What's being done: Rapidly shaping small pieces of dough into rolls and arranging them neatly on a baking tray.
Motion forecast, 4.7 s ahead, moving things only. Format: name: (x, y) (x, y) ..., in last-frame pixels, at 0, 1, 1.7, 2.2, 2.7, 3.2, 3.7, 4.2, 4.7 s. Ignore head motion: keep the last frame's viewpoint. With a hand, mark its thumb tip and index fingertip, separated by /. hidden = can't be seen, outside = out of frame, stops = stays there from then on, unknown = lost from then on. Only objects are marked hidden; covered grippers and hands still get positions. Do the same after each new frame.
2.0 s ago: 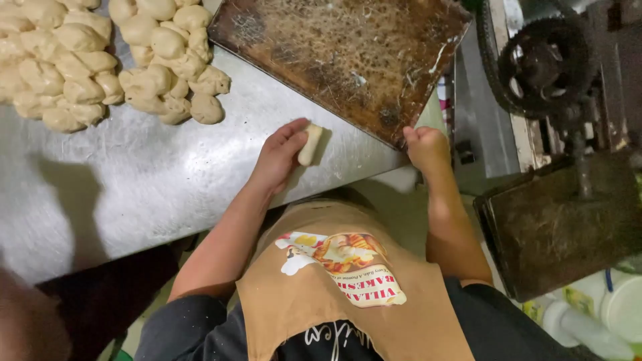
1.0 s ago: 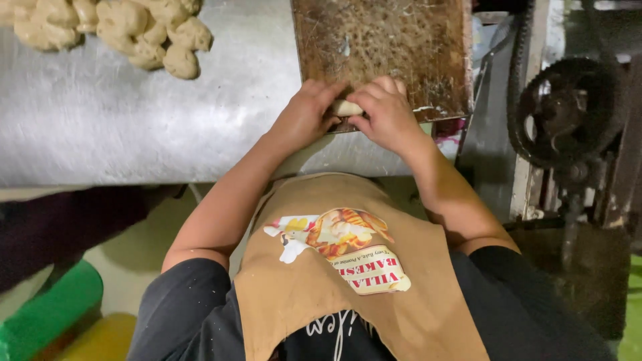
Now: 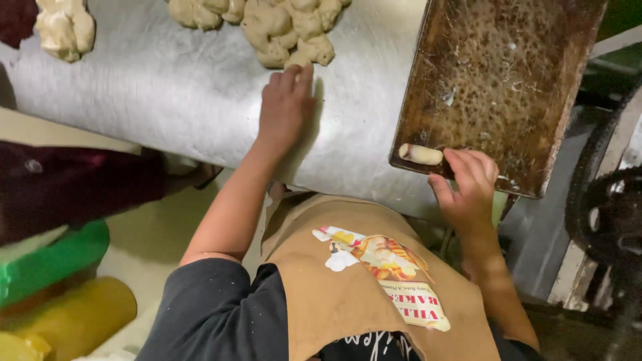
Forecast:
small pale dough piece: (298, 64) (311, 117) (305, 127) (305, 130) (306, 129) (303, 140) (302, 152) (428, 136) (420, 144)
left hand: (314, 90)/(309, 67) (292, 141)/(291, 146) (288, 180)/(288, 154) (297, 116)/(296, 116) (298, 126)/(301, 105) (290, 148)/(283, 133) (285, 161)/(284, 146) (425, 140)/(419, 128) (419, 167)/(421, 124)
right hand: (432, 174)/(446, 153) (298, 157)/(296, 133) (298, 163)/(319, 135) (293, 124)/(301, 118) (291, 127)/(307, 117) (287, 147)/(303, 131) (290, 162)/(299, 148) (437, 141)/(437, 129) (421, 169)/(430, 129)

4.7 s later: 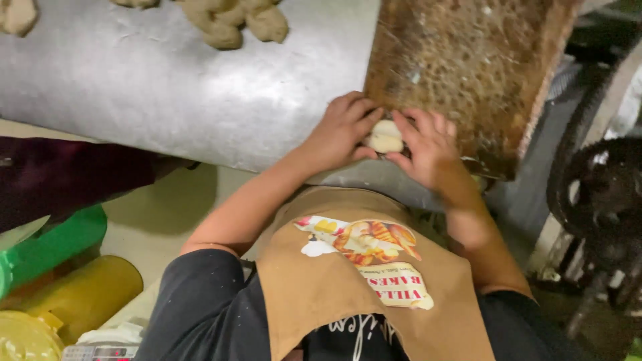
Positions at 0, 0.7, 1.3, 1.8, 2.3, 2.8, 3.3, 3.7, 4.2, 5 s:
small pale dough piece: (223, 36) (222, 39) (262, 120) (257, 118) (242, 124) (242, 121) (251, 137) (248, 136) (236, 149) (391, 112)
left hand: (381, 158)/(383, 110) (210, 33)/outside (257, 125)/(256, 112) (257, 146)/(251, 117) (249, 187)/(239, 158) (238, 146)/(219, 110) (242, 119)/(237, 120) (240, 124)/(228, 122) (237, 153)/(230, 140) (382, 114)/(377, 103)
right hand: (386, 157)/(394, 114) (228, 126)/(230, 98) (286, 152)/(292, 124) (246, 153)/(254, 117) (254, 184)/(253, 167) (244, 147)/(256, 110) (241, 130)/(253, 124) (236, 132)/(251, 118) (229, 156)/(242, 147) (395, 118)/(396, 107)

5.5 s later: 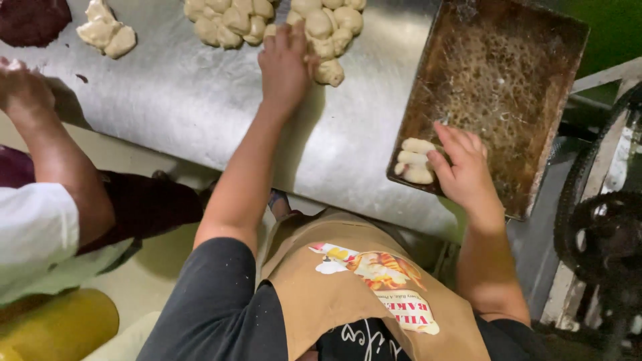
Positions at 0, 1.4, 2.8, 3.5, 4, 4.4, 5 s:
small pale dough piece: hidden (326, 142) (327, 146) (323, 157) (428, 121) stops
small pale dough piece: hidden (290, 67) (290, 67) (290, 67) (290, 67) (290, 67) (303, 80)
left hand: (313, 59)/(301, 26) (314, 204)/(317, 181) (325, 150)/(318, 124) (314, 166)/(312, 149) (422, 123)/(425, 110) (401, 121)/(411, 96) (297, 102)/(300, 89)
right hand: (431, 154)/(436, 127) (317, 185)/(321, 166) (327, 153)/(333, 132) (317, 167)/(327, 155) (432, 123)/(436, 112) (445, 130)/(448, 105) (334, 142)/(337, 120)

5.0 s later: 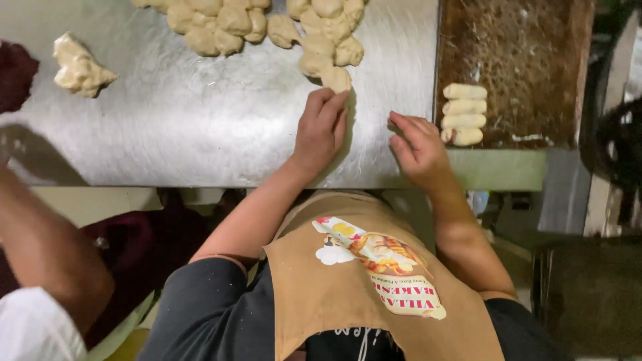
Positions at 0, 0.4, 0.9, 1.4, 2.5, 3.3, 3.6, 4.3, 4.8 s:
small pale dough piece: (336, 80) (348, 107) (360, 136) (352, 131) (354, 137) (353, 146) (353, 148) (445, 95) (452, 78)
left hand: (344, 108)/(346, 94) (351, 94)/(350, 83) (360, 151)/(345, 127) (360, 166)/(360, 148) (356, 143)/(352, 119) (350, 144)/(346, 135) (345, 157)/(340, 145) (445, 107)/(445, 86) (456, 97)/(458, 50)
right hand: (392, 138)/(390, 115) (369, 155)/(382, 122) (375, 164)/(386, 128) (364, 159)/(362, 139) (357, 142)/(355, 112) (348, 149)/(359, 138) (346, 159)/(352, 140) (456, 104)/(458, 83) (475, 84)/(468, 66)

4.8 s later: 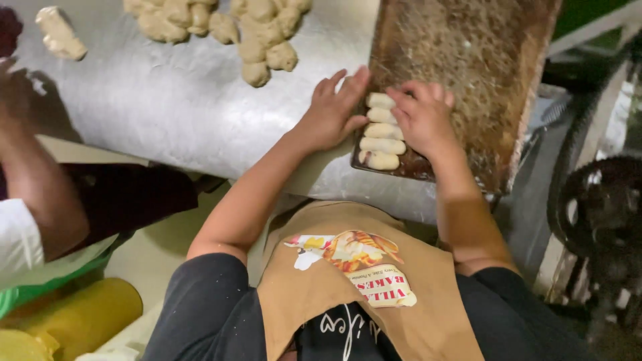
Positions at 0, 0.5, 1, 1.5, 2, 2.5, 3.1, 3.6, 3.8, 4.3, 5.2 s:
small pale dough piece: (256, 73) (222, 58) (237, 167) (279, 138) (271, 141) (266, 155) (268, 156) (266, 155) (269, 155) (275, 150) (265, 177)
small pale dough piece: (252, 51) (231, 42) (207, 151) (220, 108) (216, 112) stops
left hand: (367, 119)/(366, 72) (208, 54)/(211, 46) (177, 144)/(189, 126) (219, 104)/(209, 97) (270, 160)/(264, 133) (267, 199)/(263, 179) (254, 199)/(250, 182) (266, 165)/(262, 138) (258, 131)/(248, 104) (263, 159)/(263, 146) (255, 186)/(250, 173)
right hand: (393, 110)/(388, 91) (305, 133)/(303, 114) (219, 180)/(217, 148) (269, 145)/(266, 125) (269, 161)/(268, 132) (268, 204)/(264, 186) (261, 194)/(257, 175) (246, 182)/(262, 139) (255, 142)/(264, 110) (261, 165)/(272, 147) (256, 185)/(265, 174)

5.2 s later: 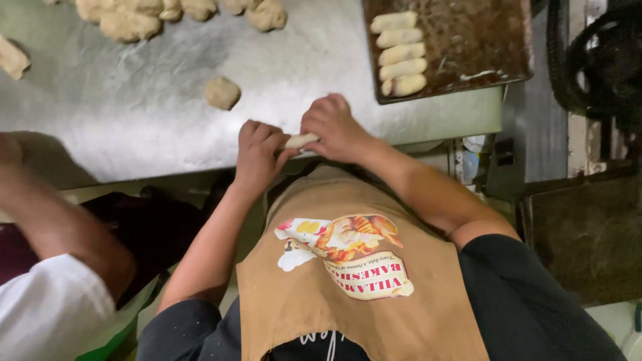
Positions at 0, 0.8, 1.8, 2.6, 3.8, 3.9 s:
small pale dough piece: (300, 141) (386, 12) stops
small pale dough piece: (222, 93) (241, 85) (261, 99) (273, 95) (265, 117) (265, 119)
left hand: (298, 149)/(289, 137) (251, 76)/(221, 57) (280, 136)/(271, 116) (281, 112)/(265, 88) (263, 124)/(254, 102) (263, 126)/(259, 115)
right hand: (299, 148)/(304, 133) (426, 4)/outside (282, 137)/(271, 117) (272, 123)/(270, 85) (273, 124)/(269, 94) (272, 133)/(271, 108)

